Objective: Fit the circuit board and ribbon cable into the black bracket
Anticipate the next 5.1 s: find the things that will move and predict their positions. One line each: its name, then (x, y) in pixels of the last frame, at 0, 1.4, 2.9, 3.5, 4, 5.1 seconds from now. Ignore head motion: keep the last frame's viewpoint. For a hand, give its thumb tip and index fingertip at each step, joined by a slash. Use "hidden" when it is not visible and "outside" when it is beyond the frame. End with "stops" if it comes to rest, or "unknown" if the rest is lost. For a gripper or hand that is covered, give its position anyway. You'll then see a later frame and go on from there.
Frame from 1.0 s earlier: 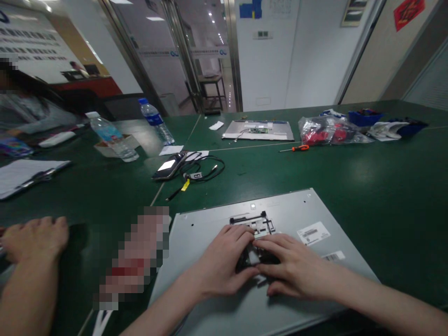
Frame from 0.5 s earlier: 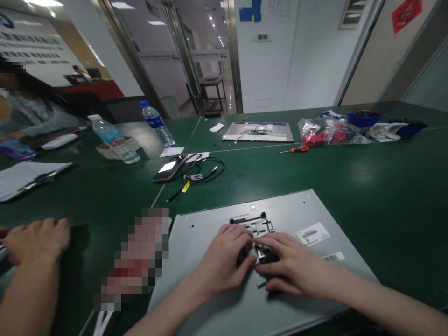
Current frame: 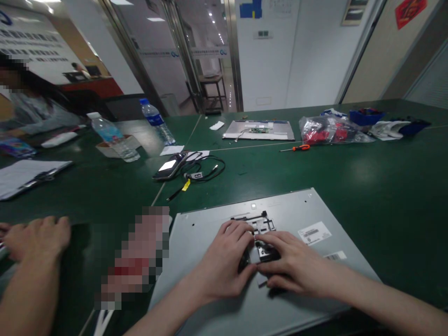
left hand: (253, 267)/(259, 247) (252, 265)/(259, 248) (253, 267)/(256, 251) (253, 265)/(260, 248) (253, 265)/(260, 247) (250, 251)/(257, 241)
right hand: (267, 285)/(255, 273) (274, 253)/(264, 242) (276, 254)/(270, 254) (268, 296)/(255, 273) (270, 294)/(257, 276) (268, 289)/(258, 274)

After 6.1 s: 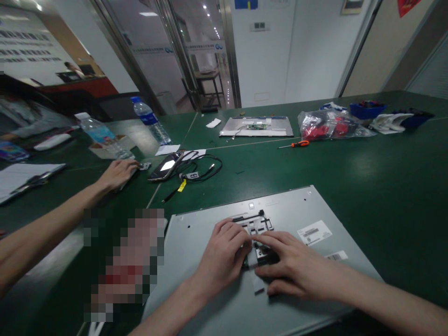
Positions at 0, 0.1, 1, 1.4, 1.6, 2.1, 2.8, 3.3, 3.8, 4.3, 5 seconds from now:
left hand: (247, 242)/(251, 247) (248, 243)/(252, 249) (254, 261)/(257, 252) (254, 261)/(257, 256) (253, 262)/(256, 257) (254, 265)/(254, 259) (255, 265)/(257, 256) (255, 264)/(257, 255) (253, 267)/(254, 258) (255, 263)/(255, 254) (256, 268)/(256, 254)
right hand: (267, 295)/(255, 279) (267, 295)/(256, 279) (266, 295)/(258, 280) (265, 296)/(259, 281) (265, 296)/(259, 281) (268, 307)/(263, 293) (268, 294)/(267, 287) (269, 294)/(263, 285) (268, 294)/(257, 281) (270, 283)/(258, 274) (267, 289)/(254, 276)

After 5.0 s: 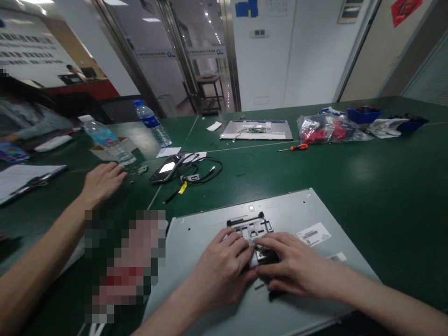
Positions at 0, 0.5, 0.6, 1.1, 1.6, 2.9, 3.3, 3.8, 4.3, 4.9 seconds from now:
left hand: (256, 268)/(257, 255) (251, 257)/(257, 256) (251, 255)/(257, 257) (249, 250)/(254, 254) (249, 249)/(253, 254) (247, 243)/(248, 248) (246, 243)/(249, 246) (248, 244)/(251, 248) stops
right hand: (267, 288)/(254, 276) (266, 295)/(259, 281) (266, 297)/(259, 282) (266, 301)/(259, 286) (268, 291)/(265, 288) (269, 285)/(262, 278) (266, 295)/(255, 279) (265, 299)/(254, 281) stops

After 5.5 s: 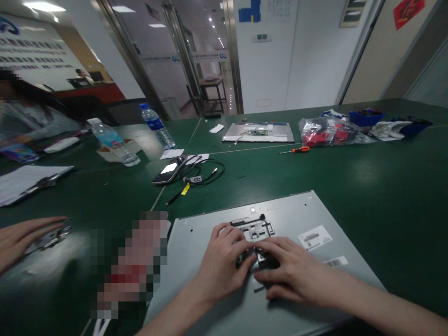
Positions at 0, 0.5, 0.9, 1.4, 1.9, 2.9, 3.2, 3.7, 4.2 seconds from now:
left hand: (252, 253)/(256, 252) (251, 253)/(255, 252) (252, 251)/(255, 251) (251, 251)/(255, 251) (250, 249)/(253, 253) (254, 270)/(259, 253) (255, 271)/(258, 253) (253, 276)/(256, 255) (254, 279)/(257, 254)
right hand: (265, 299)/(258, 284) (264, 299)/(258, 285) (265, 298)/(259, 285) (266, 297)/(258, 286) (266, 301)/(258, 287) (266, 296)/(264, 286) (268, 299)/(265, 290) (274, 319)/(264, 300) (272, 308)/(254, 269)

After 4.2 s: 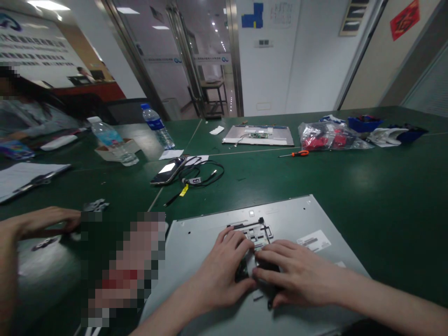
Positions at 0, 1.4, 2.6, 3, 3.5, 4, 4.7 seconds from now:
white flat ribbon cable: (252, 268) (252, 266) (255, 275) (254, 278) (253, 276) (253, 281) (254, 283)
left hand: (252, 283)/(255, 258) (249, 268)/(252, 252) (251, 258)/(253, 262) stops
right hand: (270, 314)/(253, 274) (267, 309)/(254, 284) (267, 306)/(253, 283) (265, 303)/(250, 273) (264, 304)/(254, 284) (266, 327)/(259, 297) (262, 318)/(253, 280)

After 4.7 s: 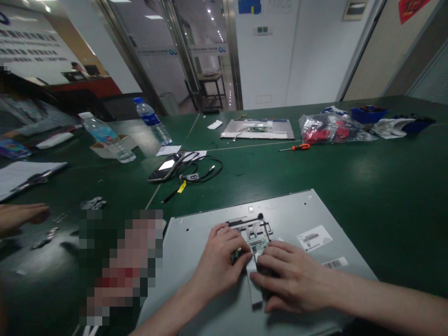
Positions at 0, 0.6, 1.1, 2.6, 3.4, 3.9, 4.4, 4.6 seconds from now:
grey metal display panel: (254, 267) (254, 267) (254, 267) (254, 267) (258, 265) (291, 256) (331, 244) (342, 241)
green circuit board: (253, 251) (251, 255) (252, 252) (254, 263) (328, 240) stops
white flat ribbon cable: (253, 279) (251, 271) (250, 276) (258, 289) (342, 266) stops
left hand: (248, 252)/(249, 257) (246, 253)/(249, 256) (247, 253)/(249, 258) (240, 243)/(242, 248) unknown
right hand: (262, 317)/(252, 278) (263, 312)/(250, 277) (268, 333)/(253, 297) (315, 311)/(296, 288) (323, 297)/(313, 257) (342, 263)/(336, 243) (267, 286)/(263, 259) (278, 272)/(281, 248)

